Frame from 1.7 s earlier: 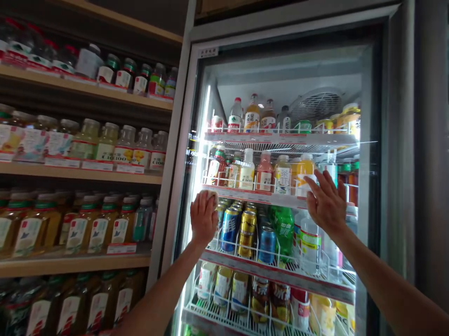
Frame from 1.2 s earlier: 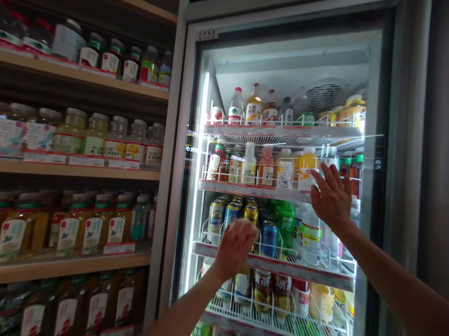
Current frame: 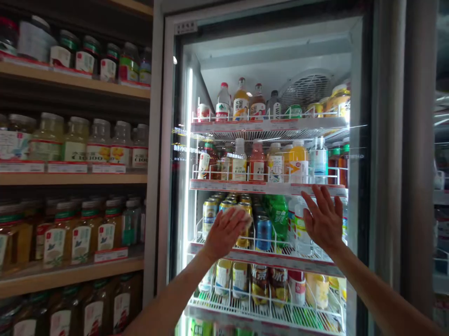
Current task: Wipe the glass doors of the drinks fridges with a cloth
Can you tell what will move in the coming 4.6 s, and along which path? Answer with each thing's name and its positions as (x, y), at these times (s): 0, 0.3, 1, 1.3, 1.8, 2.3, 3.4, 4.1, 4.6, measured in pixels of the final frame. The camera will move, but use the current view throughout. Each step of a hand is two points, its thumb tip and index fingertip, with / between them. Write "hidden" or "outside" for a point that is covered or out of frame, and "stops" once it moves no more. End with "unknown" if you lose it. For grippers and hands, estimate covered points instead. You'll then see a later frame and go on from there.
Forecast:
small white cloth: (239, 217) (261, 216) (250, 180) (221, 160) (263, 169) (301, 147) (295, 160) (309, 201) (274, 222)
left hand: (234, 225)/(242, 214) (251, 219)/(263, 208) (242, 188)/(248, 171) (231, 175)/(231, 158) (262, 182)/(259, 162) (231, 177)/(220, 158) (231, 184)/(222, 165) (236, 219)/(232, 201) (237, 219)/(231, 200)
right hand: (303, 209)/(302, 192) (304, 209)/(304, 192) (305, 208)/(305, 192) (304, 209)/(304, 191) (271, 195)/(272, 172) (286, 161)/(286, 144) (298, 178)/(295, 163) (300, 216)/(298, 199) (279, 237)/(272, 223)

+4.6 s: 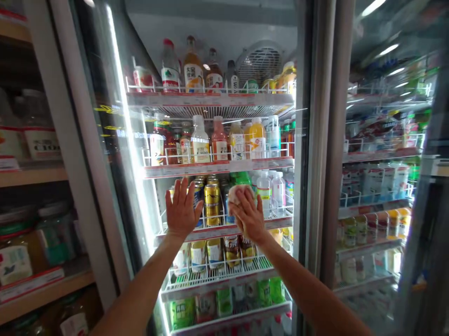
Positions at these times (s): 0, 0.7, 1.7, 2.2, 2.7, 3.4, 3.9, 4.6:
small white cloth: (239, 197) (244, 214) (296, 192) (280, 188) (241, 187) (228, 189) (248, 173) (249, 136)
left hand: (203, 201)/(194, 183) (198, 213)/(193, 195) stops
right hand: (244, 209)/(238, 198) (247, 227)/(241, 214) (274, 202)/(277, 188) (272, 201)/(279, 186) (251, 197)/(246, 182) (233, 202)/(226, 188) (257, 180)/(250, 166) (253, 151)/(247, 136)

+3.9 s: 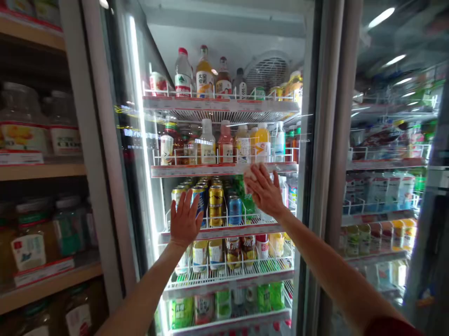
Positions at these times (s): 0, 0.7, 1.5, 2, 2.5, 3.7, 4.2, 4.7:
small white cloth: (253, 176) (256, 142) (254, 116) (210, 105) (240, 82) (135, 206) (198, 205) (229, 209)
left hand: (202, 213)/(199, 197) (185, 177)/(177, 157) (182, 176)/(175, 157) unknown
right hand: (262, 184)/(256, 170) (259, 156)/(254, 142) (258, 127)/(253, 112) (220, 117)/(212, 106) (228, 98)/(224, 85) (136, 211)/(128, 204) (191, 233)/(182, 223) (227, 227)/(218, 217)

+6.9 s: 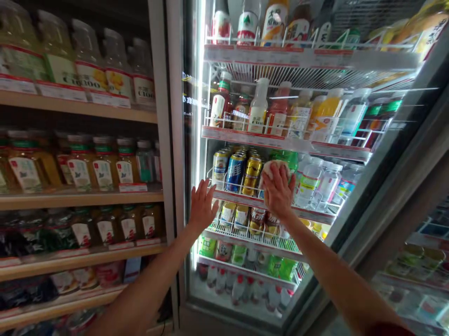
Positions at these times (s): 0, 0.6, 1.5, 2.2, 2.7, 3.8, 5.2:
small white cloth: (274, 172) (232, 185) (198, 185) (256, 174) (281, 190) (294, 169) (245, 159)
left hand: (216, 201)/(216, 186) (204, 194)/(202, 180) (184, 193)/(182, 178) (217, 193)/(218, 177) (243, 182)/(244, 166) (250, 171)/(253, 155) (216, 166)/(213, 148)
right hand: (260, 197)/(256, 184) (229, 201)/(221, 191) (199, 199)/(189, 190) (247, 194)/(242, 182) (280, 193)/(275, 180) (296, 179)/(296, 164) unknown

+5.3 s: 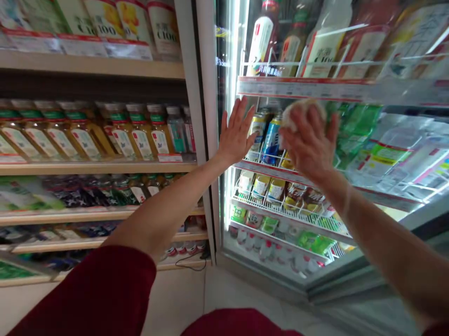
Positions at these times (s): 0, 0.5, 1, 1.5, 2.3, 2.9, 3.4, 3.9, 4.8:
small white cloth: (302, 119) (330, 121) (378, 145) (274, 184) (291, 166) (272, 165) (320, 109) (350, 136) outside
left hand: (259, 134)/(256, 109) (252, 150)/(253, 127) (255, 166)/(257, 146) (246, 181)/(252, 165) (248, 178)/(250, 162) (249, 165)/(248, 147) (262, 146)/(261, 122) (293, 137)/(297, 111) unknown
right hand: (307, 132)/(307, 114) (301, 147)/(300, 131) (325, 169)/(331, 152) (280, 189)/(268, 182) (285, 182)/(276, 172) (271, 171)/(263, 160) (292, 145)/(289, 128) (346, 153)/(357, 129) (414, 148)/outside

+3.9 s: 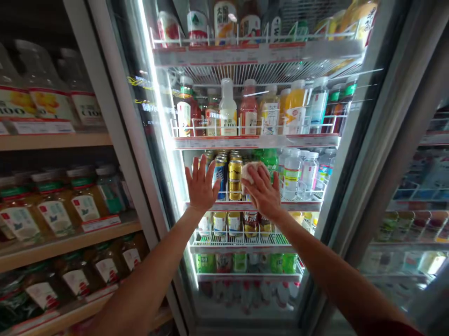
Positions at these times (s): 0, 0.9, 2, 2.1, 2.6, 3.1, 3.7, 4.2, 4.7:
small white cloth: (253, 174) (310, 162) (253, 150) (257, 158) (185, 142) (239, 153) (189, 136) (194, 132) (237, 143)
right hand: (257, 184)/(252, 170) (287, 175)/(292, 157) (248, 178)/(259, 154) (259, 183)/(271, 158) (293, 161)/(302, 140) (294, 161)/(302, 142) (303, 143)/(313, 118) (305, 140)/(319, 112) (317, 140)/(330, 114)

